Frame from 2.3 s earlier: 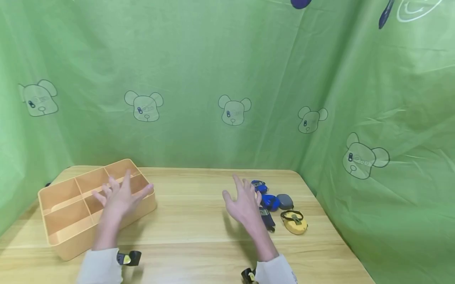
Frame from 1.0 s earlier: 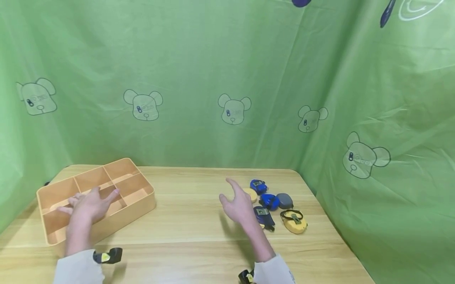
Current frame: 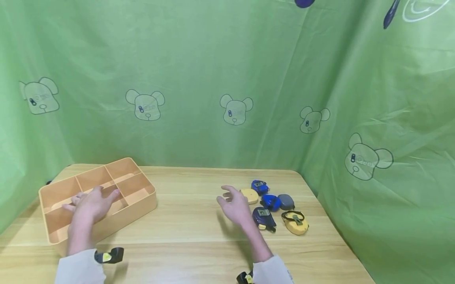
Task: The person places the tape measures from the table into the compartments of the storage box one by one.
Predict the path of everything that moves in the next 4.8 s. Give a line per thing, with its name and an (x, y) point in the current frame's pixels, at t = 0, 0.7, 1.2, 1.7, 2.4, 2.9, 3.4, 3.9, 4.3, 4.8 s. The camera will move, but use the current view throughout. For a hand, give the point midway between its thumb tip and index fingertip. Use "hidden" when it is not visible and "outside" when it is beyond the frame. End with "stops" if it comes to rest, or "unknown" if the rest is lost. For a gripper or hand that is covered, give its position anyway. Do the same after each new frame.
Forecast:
orange six-compartment storage box: (97, 203) (106, 202) (119, 202) (141, 201) (159, 201) (165, 202) stops
left hand: (122, 187) (130, 187) (141, 186) (162, 189) (181, 191) (186, 192) (182, 189) (164, 180) (143, 179) (138, 191)
right hand: (230, 191) (222, 191) (213, 190) (212, 190) (212, 192) (219, 192) stops

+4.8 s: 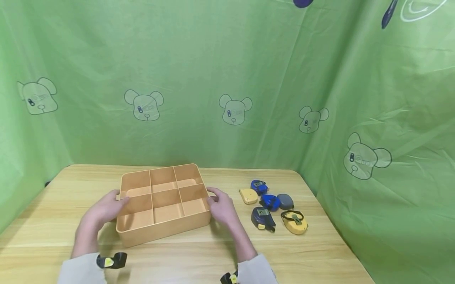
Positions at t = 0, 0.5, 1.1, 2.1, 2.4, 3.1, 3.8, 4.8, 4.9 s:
orange six-compartment storage box: (164, 202) (166, 202) (178, 202) (193, 204) (193, 204) (194, 204) (196, 207) stops
left hand: (137, 191) (139, 192) (151, 191) (167, 191) (167, 190) (168, 191) (171, 194) stops
right hand: (219, 192) (221, 192) (231, 197) (246, 202) (244, 188) (243, 192) (246, 194) (248, 199) (248, 199)

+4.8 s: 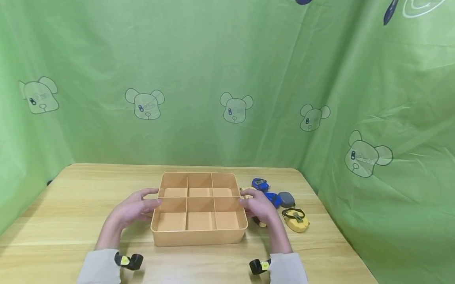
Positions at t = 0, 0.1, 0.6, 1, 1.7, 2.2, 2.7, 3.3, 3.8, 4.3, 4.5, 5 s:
right hand: (249, 197) (249, 197) (250, 198) (250, 199) (250, 199) (250, 199) (251, 199) (250, 199) (250, 198) (250, 198) (250, 198) (257, 192)

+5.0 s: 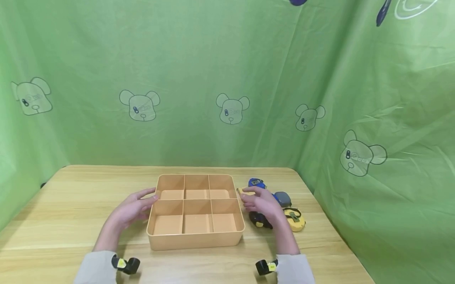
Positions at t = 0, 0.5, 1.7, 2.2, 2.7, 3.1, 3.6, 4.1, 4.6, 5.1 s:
black tape measure with yellow button: (259, 218) (259, 218) (259, 218) (260, 216) (259, 216) (259, 215) (258, 215) (253, 213) stops
right hand: (253, 192) (264, 191) (268, 208) (269, 210) (268, 210) (267, 209) (265, 208) (259, 206) (259, 209) (260, 212)

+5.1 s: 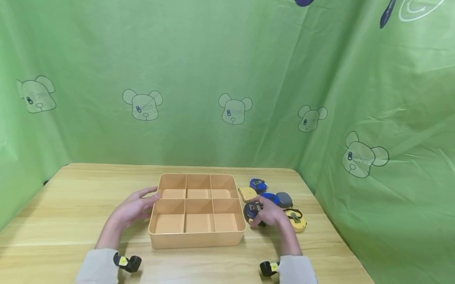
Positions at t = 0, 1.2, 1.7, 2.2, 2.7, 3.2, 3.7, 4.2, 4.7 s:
black tape measure with yellow button: (254, 212) (254, 212) (254, 212) (254, 211) (255, 209) (255, 205) (255, 200) (254, 199) (254, 193)
right hand: (262, 212) (262, 212) (261, 211) (261, 211) (262, 208) (263, 204) (263, 199) (263, 197) (263, 192)

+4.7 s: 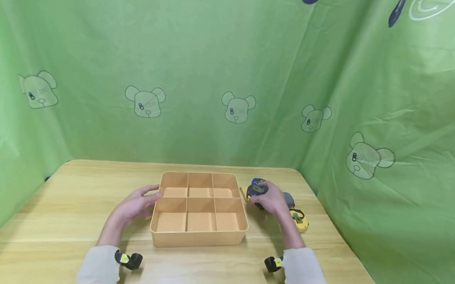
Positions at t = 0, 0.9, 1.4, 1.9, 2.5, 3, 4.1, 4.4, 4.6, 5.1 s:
black tape measure with yellow button: (257, 192) (246, 180) (232, 177) (218, 173) (200, 175) (187, 175) (176, 177) (176, 177) (175, 179) (174, 182)
right hand: (265, 192) (254, 178) (239, 176) (226, 173) (209, 176) (196, 176) (185, 177) (185, 178) stops

